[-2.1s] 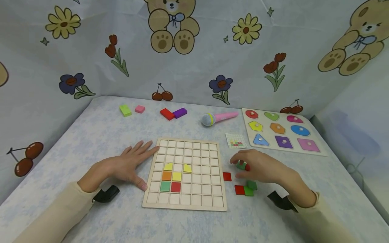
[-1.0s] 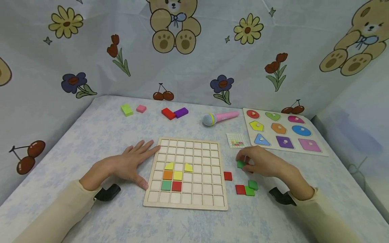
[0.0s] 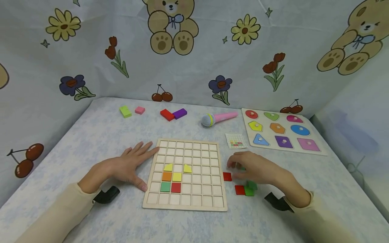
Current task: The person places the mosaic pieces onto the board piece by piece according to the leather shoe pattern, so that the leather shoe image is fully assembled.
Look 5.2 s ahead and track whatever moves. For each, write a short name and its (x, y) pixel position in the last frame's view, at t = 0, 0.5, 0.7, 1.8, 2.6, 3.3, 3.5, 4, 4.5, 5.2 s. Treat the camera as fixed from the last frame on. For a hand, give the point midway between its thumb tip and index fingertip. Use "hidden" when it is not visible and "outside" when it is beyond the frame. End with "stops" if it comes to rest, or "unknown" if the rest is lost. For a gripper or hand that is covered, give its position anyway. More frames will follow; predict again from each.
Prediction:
red square tile: (227, 176) (226, 172) (210, 176) (186, 187) stops
light green square tile: (249, 192) (249, 192) (249, 192) (249, 192) (249, 192) (247, 187) (244, 182) (217, 179) (198, 188) (197, 188)
right hand: (233, 175) (226, 177) (212, 181) (210, 188) (244, 170) (250, 191) (248, 187) (222, 183) (202, 192) (213, 191)

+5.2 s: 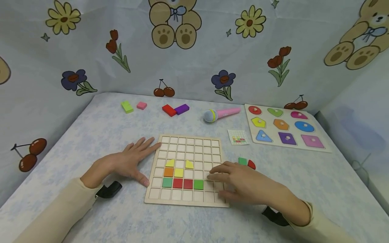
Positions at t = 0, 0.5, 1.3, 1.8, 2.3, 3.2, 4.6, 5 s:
teal green square tile: (254, 177) (253, 176) (230, 172) (212, 182) (208, 185) stops
teal green square tile: (243, 161) (243, 161) (243, 161) (243, 161) (243, 161) (243, 161) (205, 167) (192, 174)
right hand: (215, 188) (251, 183) (232, 176) (213, 182) (211, 185) (232, 166) (207, 171) (194, 178)

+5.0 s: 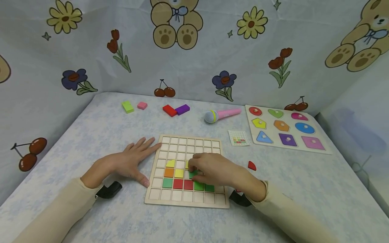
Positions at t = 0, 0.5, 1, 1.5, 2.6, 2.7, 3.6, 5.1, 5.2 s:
red square tile: (239, 187) (239, 187) (239, 187) (239, 187) (235, 180) (232, 178) (200, 170) (200, 175) (200, 175)
right hand: (194, 179) (195, 179) (193, 181) (214, 180) (235, 187) (231, 185) (200, 175) (207, 175) (211, 170)

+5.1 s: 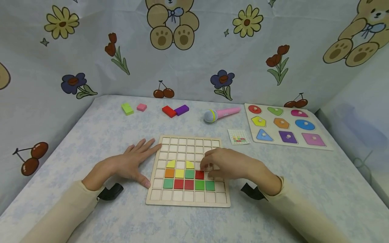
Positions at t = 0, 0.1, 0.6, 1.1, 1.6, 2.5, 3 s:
red quarter-circle tile: (252, 163) (252, 163) (252, 163) (252, 163) (252, 163) (235, 161) (210, 171)
right hand: (207, 174) (210, 169) (233, 149) (237, 144) (245, 148) (237, 165) (213, 174)

